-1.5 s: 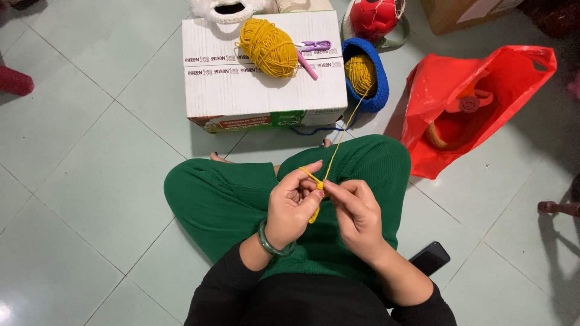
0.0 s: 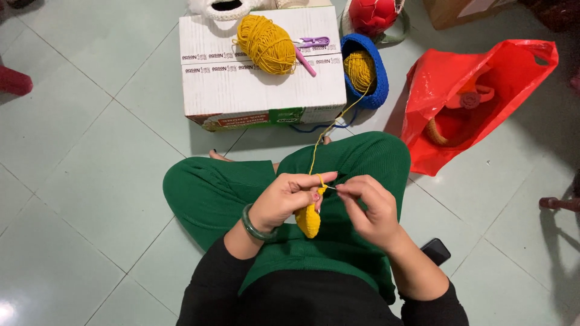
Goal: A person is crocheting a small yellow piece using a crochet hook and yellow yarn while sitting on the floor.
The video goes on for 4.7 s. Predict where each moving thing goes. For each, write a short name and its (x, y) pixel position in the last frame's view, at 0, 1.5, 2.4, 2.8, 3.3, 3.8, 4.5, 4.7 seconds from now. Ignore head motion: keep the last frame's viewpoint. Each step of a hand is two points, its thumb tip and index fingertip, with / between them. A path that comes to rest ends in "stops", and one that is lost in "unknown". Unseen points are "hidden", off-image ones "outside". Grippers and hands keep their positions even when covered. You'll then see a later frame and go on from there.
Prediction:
small yellow crocheted piece: (309, 217) (330, 216) (318, 217) (317, 214) (312, 216) (326, 209) stops
yellow-handled crochet hook: (333, 188) (352, 193) (337, 186) (336, 192) (350, 198) (347, 195) hidden hidden
left hand: (316, 197)/(332, 173) (321, 188)/(332, 168) (322, 198)/(328, 164) (326, 202)/(332, 163) (325, 201)/(326, 163) (324, 196)/(323, 159) stops
right hand: (341, 192)/(337, 188) (338, 207)/(341, 164) (342, 192)/(335, 181) (346, 197)/(336, 191) (352, 200)/(334, 195) (349, 197)/(331, 190) stops

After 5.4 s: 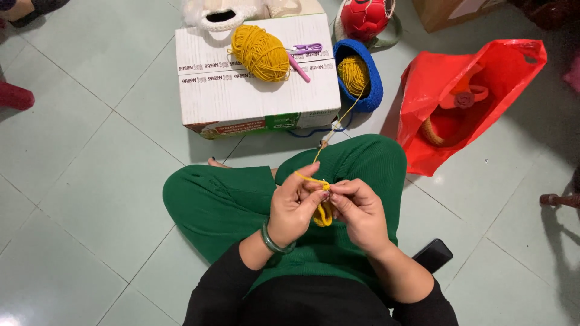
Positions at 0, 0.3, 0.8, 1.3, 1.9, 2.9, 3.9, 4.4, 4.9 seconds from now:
small yellow crocheted piece: (324, 210) (323, 211) (310, 219) (300, 231) (297, 226) (331, 198) (329, 209) (330, 209) (329, 199)
yellow-handled crochet hook: (333, 190) (332, 191) (332, 193) (331, 195) (330, 194) (339, 193) (333, 196) (337, 196) (345, 196)
left hand: (323, 193)/(316, 163) (319, 190)/(306, 155) (316, 190)/(311, 151) (315, 200)/(325, 160) (315, 198)/(324, 159) (324, 201)/(325, 160) (321, 206)/(311, 151) (321, 200)/(313, 153) (321, 200)/(312, 153)
right hand: (334, 194)/(332, 189) (333, 196)/(326, 186) (340, 198)/(326, 188) (336, 202)/(323, 191) (333, 200)/(332, 194) (345, 198)/(335, 184) (336, 202)/(330, 193) (350, 199)/(333, 194) (348, 199)/(330, 191)

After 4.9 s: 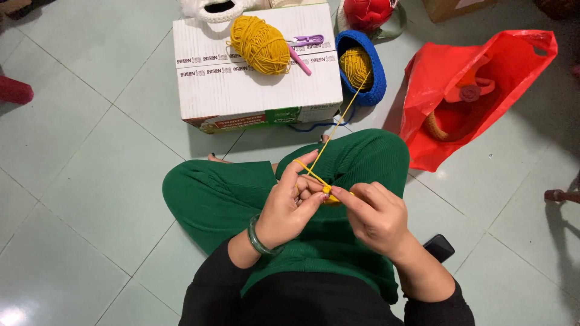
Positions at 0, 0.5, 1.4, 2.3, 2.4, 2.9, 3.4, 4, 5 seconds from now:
small yellow crocheted piece: (331, 197) (333, 190) (337, 183) (333, 177) (331, 174) (340, 180) (341, 174) (335, 180) (327, 209)
left hand: (323, 197)/(314, 149) (324, 194)/(314, 148) (326, 187)/(307, 146) (327, 186)/(315, 150) (328, 184)/(320, 152) (329, 188)/(307, 151) (336, 190)/(324, 162) (326, 188)/(302, 147) (328, 196)/(310, 147)

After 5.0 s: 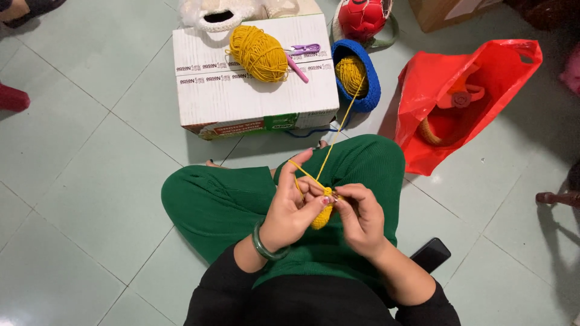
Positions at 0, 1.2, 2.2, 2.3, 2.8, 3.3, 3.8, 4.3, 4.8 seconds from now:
small yellow crocheted piece: (323, 212) (308, 178) (308, 176) (305, 175) (305, 200) (297, 237) (299, 229) (289, 235) (284, 236)
yellow-handled crochet hook: (336, 197) (312, 200) (310, 197) (311, 196) (314, 196) (319, 201) (322, 191) (318, 197) (320, 200)
left hand: (324, 199)/(306, 152) (299, 197)/(274, 155) (301, 196)/(261, 161) (301, 196)/(261, 161) (302, 197)/(281, 152) (300, 203)/(302, 156) (304, 193)/(306, 149) (300, 200)/(308, 158) (299, 201)/(316, 164)
right hand: (338, 201)/(336, 190) (315, 203)/(315, 197) (312, 204)/(309, 197) (313, 203)/(308, 196) (323, 201)/(314, 196) (326, 204)/(309, 195) (323, 198)/(323, 187) (330, 199)/(323, 196) (331, 203)/(324, 200)

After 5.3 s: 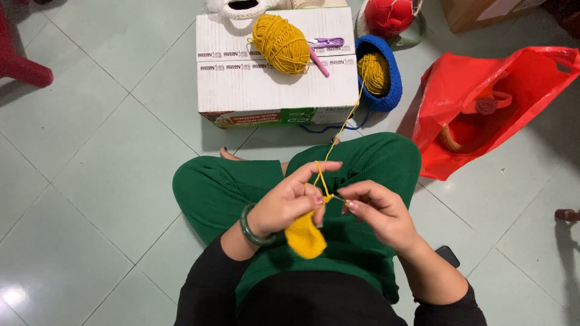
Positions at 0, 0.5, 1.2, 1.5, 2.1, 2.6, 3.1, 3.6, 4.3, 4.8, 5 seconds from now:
small yellow crocheted piece: (305, 234) (325, 184) (322, 203) (319, 197) (317, 211) (319, 188) (321, 178) (326, 174) (330, 178) (328, 186) (330, 189)
yellow-handled crochet hook: (343, 200) (343, 195) (343, 200) (337, 194) (333, 193) (346, 194) hidden hidden hidden hidden hidden
left hand: (318, 201)/(338, 163) (328, 205)/(325, 153) (327, 201)/(323, 153) (322, 196)/(317, 152) (319, 196)/(322, 156) (317, 193)/(319, 157) (319, 189)/(310, 157) (329, 187)/(318, 156) (329, 184)/(309, 147) (326, 188)/(313, 149) (324, 189)/(321, 151)
right hand: (353, 206)/(343, 195) (349, 198)/(335, 187) (346, 197)/(337, 181) (345, 200)/(334, 185) (343, 200)/(331, 187) (348, 199)/(331, 191) (342, 194)/(329, 185) (340, 195)/(334, 185) (344, 192)/(338, 180) (351, 194)/(338, 183) (348, 200)/(340, 194)

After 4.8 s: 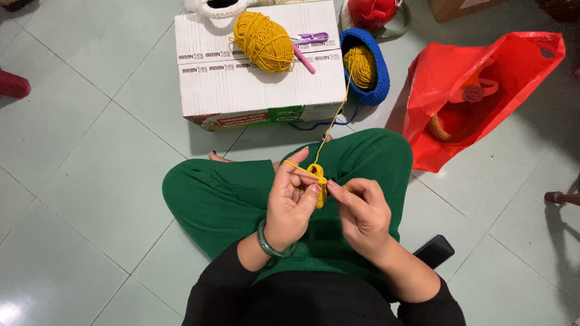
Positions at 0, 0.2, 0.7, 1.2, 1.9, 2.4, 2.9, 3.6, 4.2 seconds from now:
small yellow crocheted piece: (318, 185) (320, 188) (314, 223) (322, 194) (303, 227) (323, 204) (324, 207) (321, 209) (323, 189)
yellow-handled crochet hook: hidden hidden (334, 195) (339, 201) (334, 193) (346, 195) (343, 195) (352, 197) (347, 194)
left hand: (316, 187)/(301, 149) (314, 188)/(310, 150) (325, 202)/(330, 167) (330, 194)/(338, 174) (319, 200)/(326, 160) (324, 201)/(332, 160) (328, 204)/(330, 158) (324, 202)/(327, 158) (322, 193)/(324, 161)
right hand: (341, 192)/(328, 183) (339, 199)/(330, 192) (344, 204)/(329, 191) (338, 191)/(338, 178) (344, 198)/(337, 195) (352, 202)/(338, 188) (350, 201)/(337, 188) (355, 200)/(335, 193) (347, 198)/(329, 188)

